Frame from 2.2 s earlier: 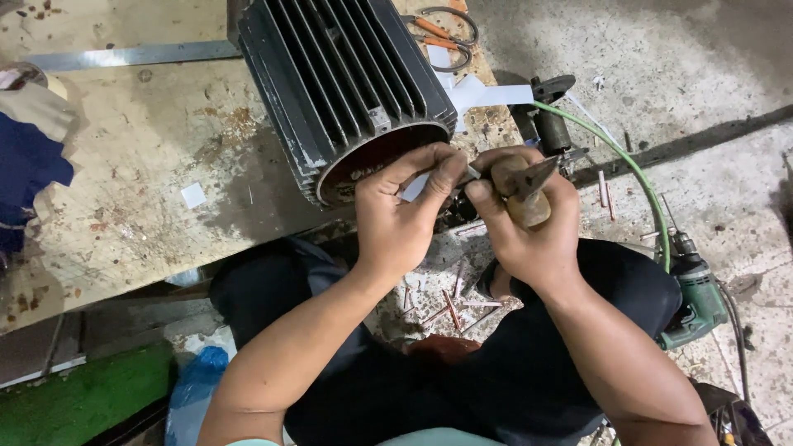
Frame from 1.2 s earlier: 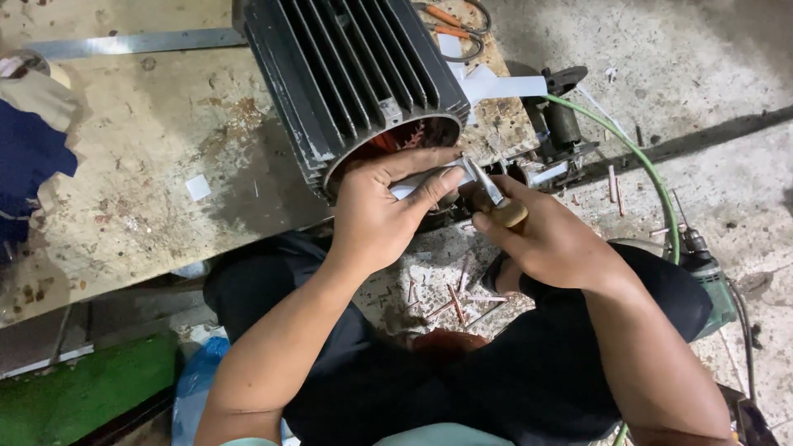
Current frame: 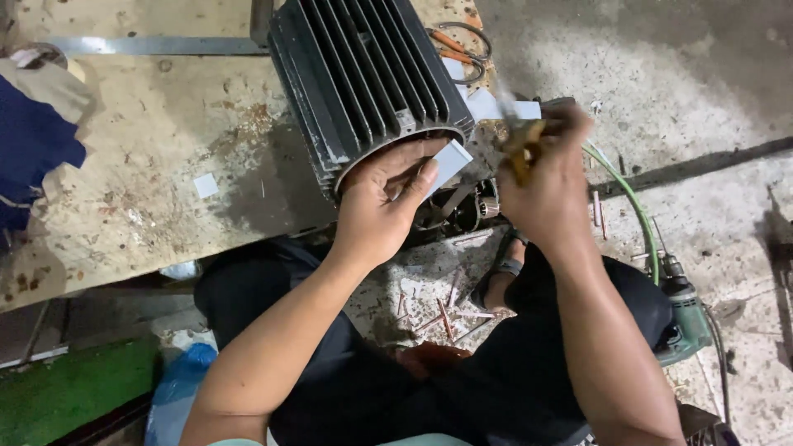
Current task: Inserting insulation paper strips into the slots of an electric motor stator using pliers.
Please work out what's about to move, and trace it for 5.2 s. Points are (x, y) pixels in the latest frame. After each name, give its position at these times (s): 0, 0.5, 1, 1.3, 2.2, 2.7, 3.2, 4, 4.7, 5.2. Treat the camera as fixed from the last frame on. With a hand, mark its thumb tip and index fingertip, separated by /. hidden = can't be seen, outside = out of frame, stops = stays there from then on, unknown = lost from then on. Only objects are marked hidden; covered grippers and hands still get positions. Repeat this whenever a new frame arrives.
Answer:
yellow-handled pliers: (522, 140) (488, 140) stops
white insulation paper strip: (444, 167) (452, 200) (489, 192) (490, 190) (471, 236) (504, 196) (497, 199) (482, 254) (483, 225) (484, 203)
left hand: (437, 166)/(442, 144) (448, 182)/(457, 164) (485, 198)/(490, 178) (483, 193)/(489, 178) (477, 213)/(478, 202) (451, 206)/(439, 202) (485, 217)/(486, 186) (489, 211)/(490, 191) (468, 192)/(465, 175) (464, 201)/(464, 180)
right hand: (507, 164)/(542, 109) (480, 176)/(468, 169) (493, 183)/(505, 176) (493, 183)/(500, 170) (498, 205)/(495, 170) (511, 219)/(523, 158) (490, 201)/(497, 194) (503, 191)/(479, 180) (479, 191)/(486, 178) (459, 213)/(470, 179)

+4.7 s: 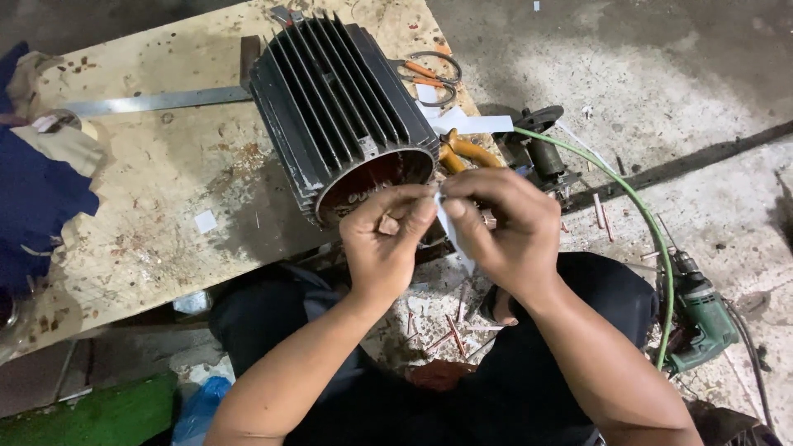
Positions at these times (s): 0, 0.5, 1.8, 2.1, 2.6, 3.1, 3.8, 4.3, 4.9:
white insulation paper strip: (452, 233) (450, 212) hidden hidden hidden hidden hidden (402, 181) (402, 180)
finned electric motor stator: (342, 118) (342, 118) (341, 132) (341, 135) (344, 135) (347, 137) (352, 137) stops
left hand: (435, 204)/(431, 188) (431, 212)/(429, 192) (322, 89)/(304, 59) (322, 90)/(301, 64) (319, 93)/(304, 73) (316, 91)/(308, 77) (316, 88)/(307, 69) unknown
right hand: (444, 201)/(448, 189) (429, 224)/(434, 191) (390, 193)/(403, 181) (397, 184)/(404, 176) (401, 171)/(424, 189) (423, 184)/(418, 173) (425, 203)/(417, 172) (416, 211)/(420, 190) (418, 195)/(414, 188)

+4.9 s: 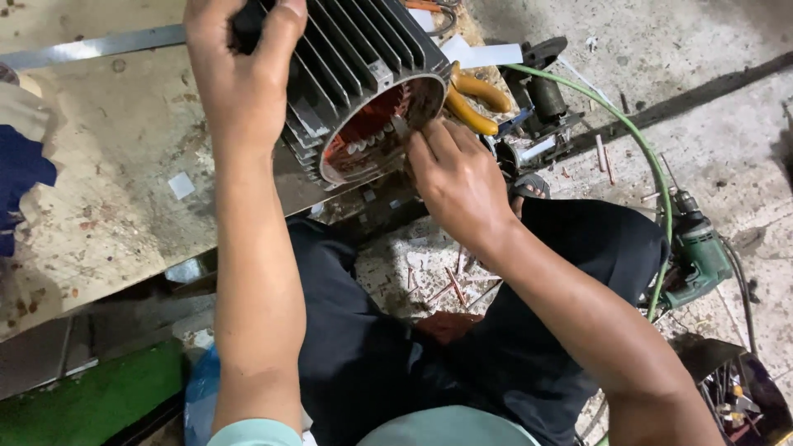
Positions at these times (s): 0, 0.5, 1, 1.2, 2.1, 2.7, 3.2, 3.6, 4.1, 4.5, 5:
white insulation paper strip: (489, 55) (489, 55) (489, 55) (489, 55) (434, 114) (455, 145) (460, 130) (468, 126) (456, 127) (438, 143) (426, 145)
finned electric motor stator: (344, 71) (341, 72) (338, 71) (325, 55) stops
left hand: (289, 6)/outside (286, 4)/(290, 18) (275, 12)/outside (297, 31)/outside (435, 125)/(451, 89) (462, 126)/(468, 107) (468, 133)/(468, 110) (477, 134)/(476, 103) (473, 121)/(473, 109) (472, 122)/(470, 107) (467, 117)/(468, 105)
right hand: (419, 143)/(415, 135) (403, 106)/(406, 113) (511, 52)/(511, 56) (494, 41)/(510, 3) (447, 190)/(459, 172) (490, 122)/(482, 124) (476, 119)/(475, 114) (488, 115)/(491, 111) (483, 113)/(483, 111) (484, 119)/(486, 112) (477, 121)/(480, 111)

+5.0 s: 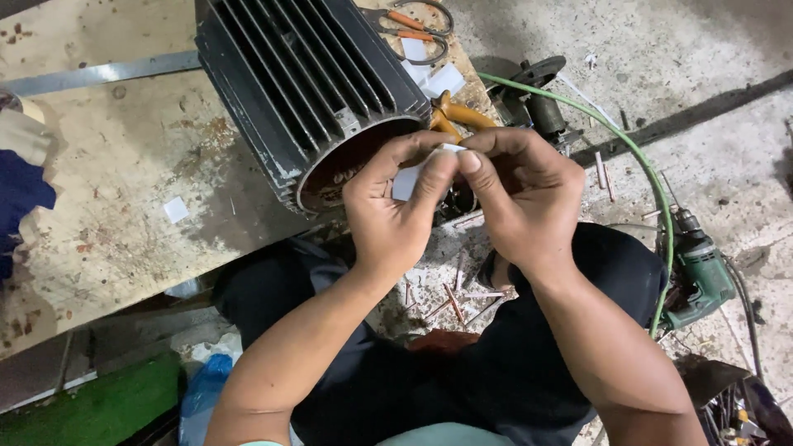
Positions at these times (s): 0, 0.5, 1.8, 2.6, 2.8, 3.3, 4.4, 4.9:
yellow-handled pliers: (454, 116) (454, 116) (494, 201) (493, 204) (503, 189) (556, 147) (518, 173) (517, 175)
white insulation paper strip: (419, 171) (401, 188) (423, 187) (420, 187) (441, 173) (470, 178) (426, 194) (443, 189)
left hand: (449, 159)/(451, 145) (443, 160)/(449, 146) (433, 187)/(438, 167) (437, 175)/(438, 162) (443, 172)/(443, 153) (444, 182)/(423, 153) (454, 176)/(457, 168) (459, 172)/(463, 161)
right hand: (460, 160)/(464, 150) (457, 161)/(459, 154) (482, 227)/(468, 182) (463, 217)/(463, 179) (465, 212)/(470, 159) (492, 174)/(515, 148) (464, 179)/(482, 186) (464, 167)/(481, 178)

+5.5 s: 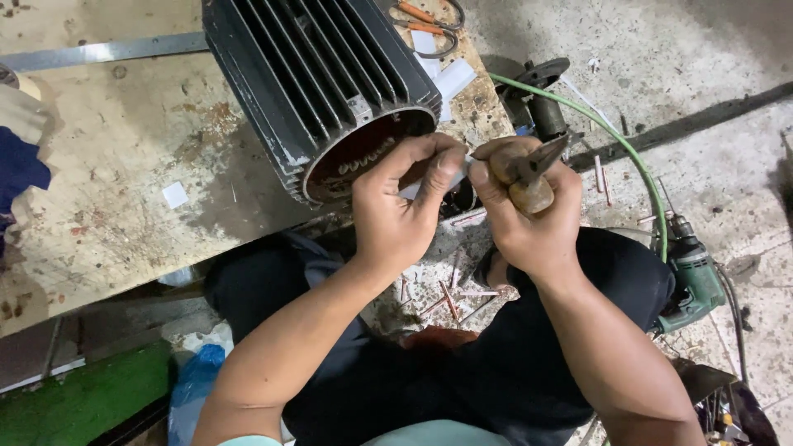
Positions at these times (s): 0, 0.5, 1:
yellow-handled pliers: (528, 175) (518, 179) (496, 199)
left hand: (454, 156)/(459, 144) (461, 160)/(460, 149) (444, 176)/(443, 155)
right hand: (475, 158)/(494, 188) (472, 161)/(491, 193) (476, 220)/(466, 199)

